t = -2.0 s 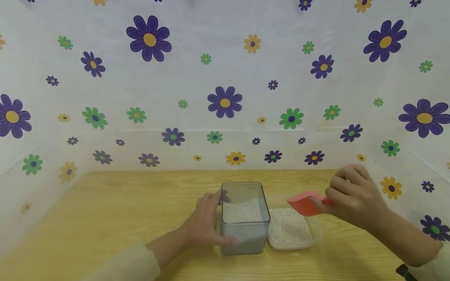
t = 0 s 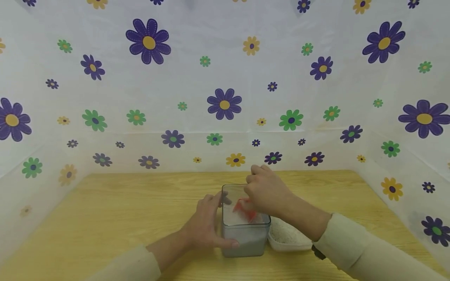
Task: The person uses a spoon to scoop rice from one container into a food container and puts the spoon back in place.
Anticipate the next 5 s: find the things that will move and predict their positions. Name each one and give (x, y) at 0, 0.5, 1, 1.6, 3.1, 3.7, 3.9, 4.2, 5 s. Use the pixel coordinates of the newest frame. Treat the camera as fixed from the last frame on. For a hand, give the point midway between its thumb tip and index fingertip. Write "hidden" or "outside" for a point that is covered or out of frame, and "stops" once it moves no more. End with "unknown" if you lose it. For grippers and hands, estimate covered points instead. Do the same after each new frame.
red plastic scoop: (245, 208) (245, 210) (243, 211) (243, 212) (291, 188) (306, 201) (309, 202) (305, 210) (253, 205)
right hand: (237, 195) (242, 197) (241, 198) (245, 196) (295, 180) (308, 191) (308, 192) (301, 193) (253, 188)

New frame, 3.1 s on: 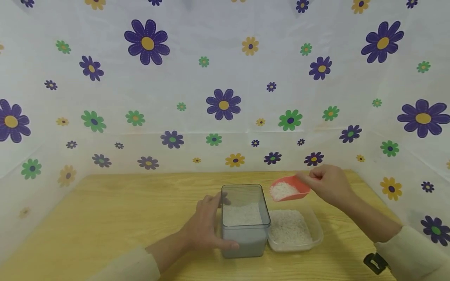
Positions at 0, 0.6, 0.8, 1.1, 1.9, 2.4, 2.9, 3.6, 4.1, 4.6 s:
red plastic scoop: (290, 188) (305, 201) (309, 202) (304, 210) (253, 206) (243, 219) (242, 218) (243, 212) (247, 205) (274, 189)
right hand: (294, 180) (308, 191) (308, 192) (301, 193) (253, 188) (242, 204) (241, 205) (249, 199) (257, 193) (281, 182)

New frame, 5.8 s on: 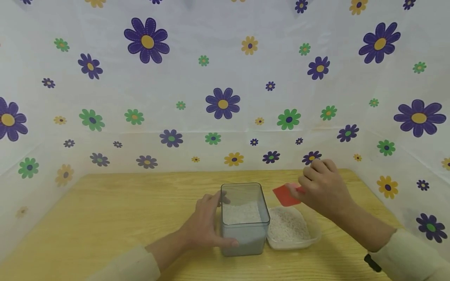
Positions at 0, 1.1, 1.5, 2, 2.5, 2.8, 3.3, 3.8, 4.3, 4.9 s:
red plastic scoop: (288, 194) (247, 207) (240, 213) (241, 213) (240, 214) (240, 213) (242, 211) (247, 205) (271, 192) (316, 207)
right hand: (287, 181) (245, 192) (238, 198) (239, 201) (241, 200) (244, 199) (249, 198) (257, 194) (279, 185) (320, 197)

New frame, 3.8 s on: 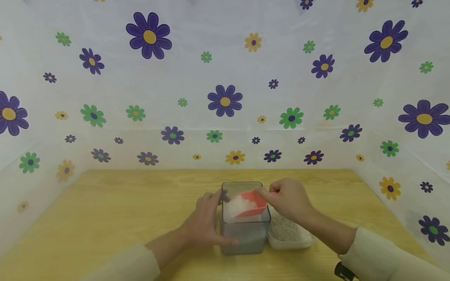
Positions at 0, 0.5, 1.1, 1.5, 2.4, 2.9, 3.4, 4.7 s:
red plastic scoop: (247, 204) (272, 191) (317, 207) (327, 213) (320, 211) (301, 195) (256, 191) (240, 221)
right hand: (258, 193) (281, 184) (322, 197) (329, 203) (318, 199) (304, 183) (258, 175) (228, 211)

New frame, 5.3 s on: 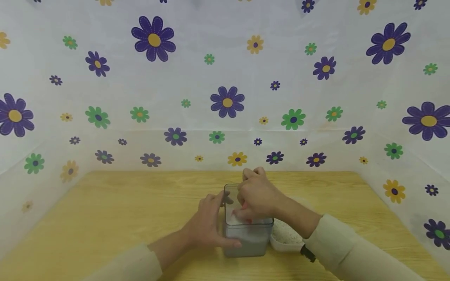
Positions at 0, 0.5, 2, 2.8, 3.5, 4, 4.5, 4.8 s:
red plastic scoop: (245, 217) (245, 215) (243, 211) (248, 206) (274, 190) (296, 200) (289, 212) (286, 214)
right hand: (233, 208) (233, 206) (238, 201) (251, 192) (276, 182) (296, 192) (290, 202) (286, 202)

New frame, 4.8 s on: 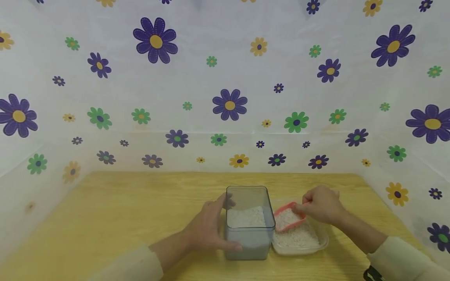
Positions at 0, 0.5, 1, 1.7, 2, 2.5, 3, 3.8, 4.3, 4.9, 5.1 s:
red plastic scoop: (290, 217) (295, 217) (309, 211) (311, 211) (307, 206) (269, 185) (250, 211) (248, 216) (245, 222) stops
right hand: (290, 206) (295, 206) (307, 200) (307, 197) (304, 192) (276, 176) (256, 197) (253, 202) (246, 210) stops

